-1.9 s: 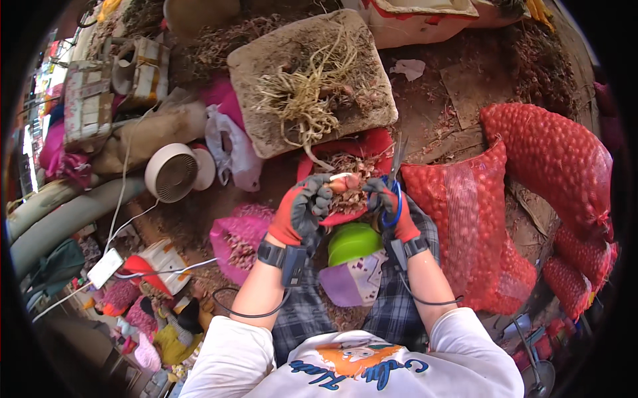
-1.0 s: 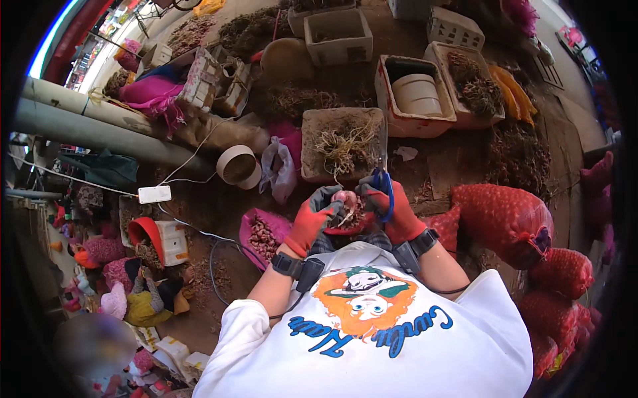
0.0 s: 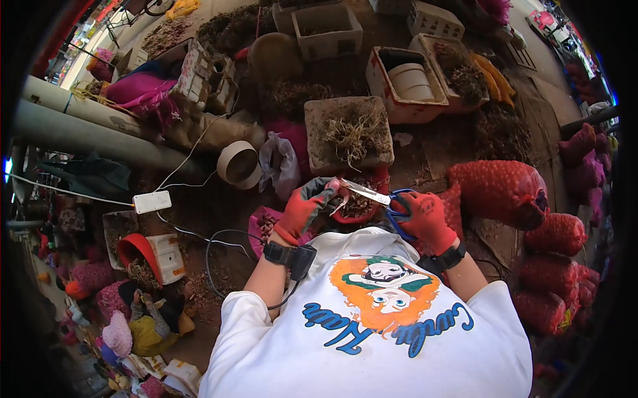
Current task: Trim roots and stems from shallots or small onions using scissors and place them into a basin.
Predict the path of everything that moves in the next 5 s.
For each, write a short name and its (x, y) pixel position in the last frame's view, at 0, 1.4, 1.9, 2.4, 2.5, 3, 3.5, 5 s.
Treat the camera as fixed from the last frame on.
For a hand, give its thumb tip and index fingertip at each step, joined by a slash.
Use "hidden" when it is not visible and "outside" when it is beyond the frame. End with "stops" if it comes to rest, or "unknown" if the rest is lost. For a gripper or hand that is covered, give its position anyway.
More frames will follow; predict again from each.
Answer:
blue-handled scissors: (385, 200) (390, 170) (390, 170) (377, 177) (378, 178) (363, 196) (378, 189) (334, 211)
single pink shallot: (336, 186) (378, 194) (371, 186) (368, 182) (368, 182) (359, 201) (341, 194) hidden
left hand: (331, 184)/(340, 183) (373, 203)/(375, 179) (360, 203)/(360, 189) (370, 186)/(368, 169) (366, 185)/(365, 169) (364, 202)/(363, 184) (349, 201)/(346, 185) (338, 208)/(341, 209)
right hand: (395, 217)/(401, 199) (393, 194)/(385, 188) (389, 189)/(381, 180) (383, 193)/(380, 182) (384, 193)/(381, 182) (381, 216)/(371, 189) (391, 209)/(388, 186) (352, 235)/(356, 216)

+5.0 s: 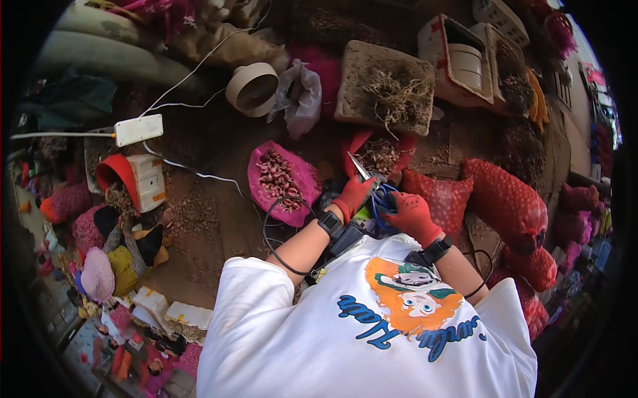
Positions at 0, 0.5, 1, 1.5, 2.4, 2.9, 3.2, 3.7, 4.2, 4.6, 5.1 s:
blue-handled scissors: (370, 182) (402, 168) (441, 189) (444, 179) (440, 144) (448, 137) (467, 146) (478, 156) (487, 163) (461, 200) (463, 199)
shallot cluster with dry roots: hidden hidden hidden (421, 119) (434, 139) hidden hidden hidden (465, 172) (445, 164) (439, 173)
left hand: (374, 178)/(374, 179) (405, 165)/(405, 163) (419, 129)/(412, 113) (417, 120)/(418, 116) (427, 144)/(432, 137) (424, 153)/(427, 142) (450, 165)/(452, 158) (440, 160)/(440, 152) (466, 179)/(470, 166) (446, 155)/(444, 150) (439, 165)/(440, 163)
right hand: (383, 216)/(392, 196) (403, 188)/(409, 173) (438, 194)/(434, 191) (441, 185)/(437, 182) (429, 164)/(426, 156) (438, 149)/(441, 146) (460, 160)/(458, 154) (467, 167)/(457, 163) (481, 177)/(471, 169) (453, 219)/(463, 203) (460, 209)/(468, 202)

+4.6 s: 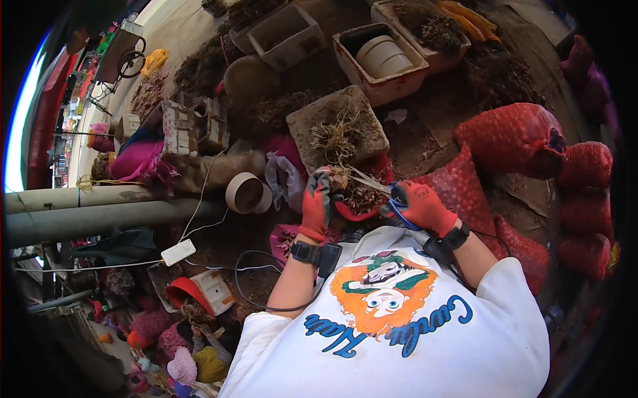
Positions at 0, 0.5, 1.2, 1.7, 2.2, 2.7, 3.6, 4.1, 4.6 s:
blue-handled scissors: (387, 190) (393, 187) (385, 202) (383, 199) (374, 197) (372, 194) (386, 208) (384, 200) (382, 205)
shallot cluster with dry roots: (336, 178) (346, 185) (338, 186) (349, 189) (347, 186) (334, 174) (344, 185) stops
left hand: (324, 174)/(331, 168) (336, 181)/(343, 177) (324, 184)/(335, 183) (335, 184)/(346, 183) (336, 179)/(343, 177) (325, 176)/(332, 173) (331, 183)/(340, 179) (337, 183)/(338, 176) (336, 182)/(339, 177)
right hand: (387, 211)/(396, 190) (395, 197)/(405, 184) (386, 218)/(395, 208) (383, 215)/(395, 200) (371, 211)/(376, 225) (374, 209)/(381, 204) (390, 223)/(394, 212) (383, 220)/(392, 209) (384, 221)/(390, 215)

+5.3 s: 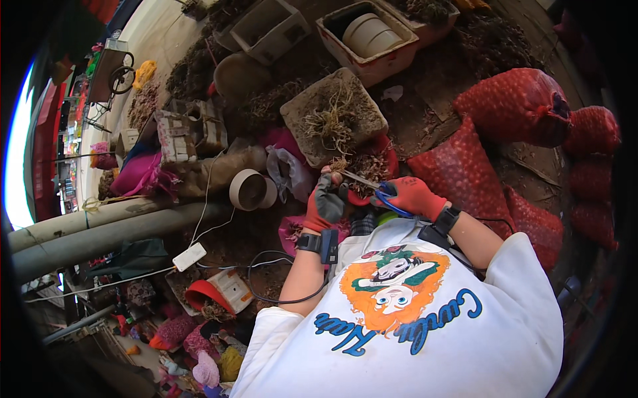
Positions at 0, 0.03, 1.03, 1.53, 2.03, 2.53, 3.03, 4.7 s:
blue-handled scissors: (376, 186) (376, 186) (374, 185) (377, 178) (380, 179) (380, 184) (383, 182) (391, 182)
left hand: (326, 177)/(327, 170) (327, 177)/(329, 171) (319, 181)/(327, 171) (326, 176)/(329, 167) (329, 176)/(330, 167) (334, 177)/(335, 167) (329, 176)/(332, 166) (348, 180)/(340, 158)
right hand: (375, 204)/(385, 195) (374, 204)/(385, 195) (376, 204)/(387, 190) (381, 198)/(389, 184) (385, 197)/(393, 182) (384, 200)/(391, 193) (387, 199)/(396, 183) (398, 197)/(408, 182)

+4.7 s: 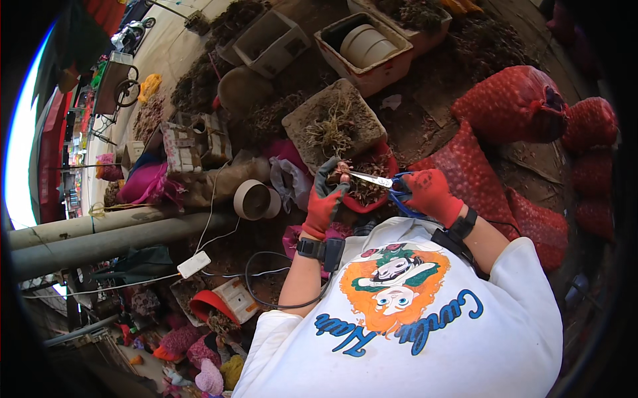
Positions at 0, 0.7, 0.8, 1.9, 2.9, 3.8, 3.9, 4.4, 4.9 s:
blue-handled scissors: (388, 183) (363, 152) (363, 152) (365, 139) (364, 142) (363, 167) (367, 173) (377, 172) (367, 173)
shallot cluster with dry roots: (342, 172) hidden hidden (345, 163) (341, 160) (319, 163) (318, 162) (327, 161) (315, 158)
left hand: (346, 182)/(338, 161) (342, 170)/(344, 162) (339, 170)/(341, 163) (342, 161)/(350, 155) (344, 169)/(340, 158) (310, 168)/(316, 162) (308, 166)/(314, 159) (321, 165)/(324, 157) (314, 162)/(313, 153)
right hand: (395, 197)/(405, 182) (358, 166)/(353, 166) (358, 166)/(353, 165) (361, 153)/(353, 155) (358, 162)/(357, 157) (367, 187)/(372, 169) (375, 193)/(381, 171) (389, 189)/(397, 174) (371, 189)/(383, 174)

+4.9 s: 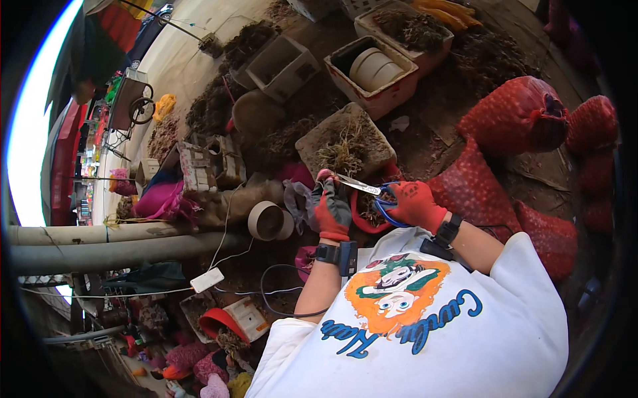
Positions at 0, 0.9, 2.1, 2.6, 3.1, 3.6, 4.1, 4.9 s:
blue-handled scissors: (376, 191) (385, 189) (388, 193) (381, 172) (379, 164) (369, 180) (384, 163) (386, 175)
shallot cluster with dry roots: (327, 178) (333, 176) (343, 183) (364, 183) (366, 187) (363, 193) (368, 189) (375, 199)
left hand: (326, 181)/(325, 173) (327, 183)/(328, 172) (339, 188)/(343, 183) (352, 193)/(357, 179) (365, 195)/(367, 183) (359, 199)/(358, 192) (360, 185)/(348, 174) (365, 196)/(367, 195)
right hand: (380, 206)/(391, 192) (384, 207)/(392, 195) (398, 206)/(404, 192) (376, 191)/(370, 184) (374, 181)/(366, 180) (367, 197)/(366, 191) (378, 194)/(372, 177) (383, 198)/(373, 180)

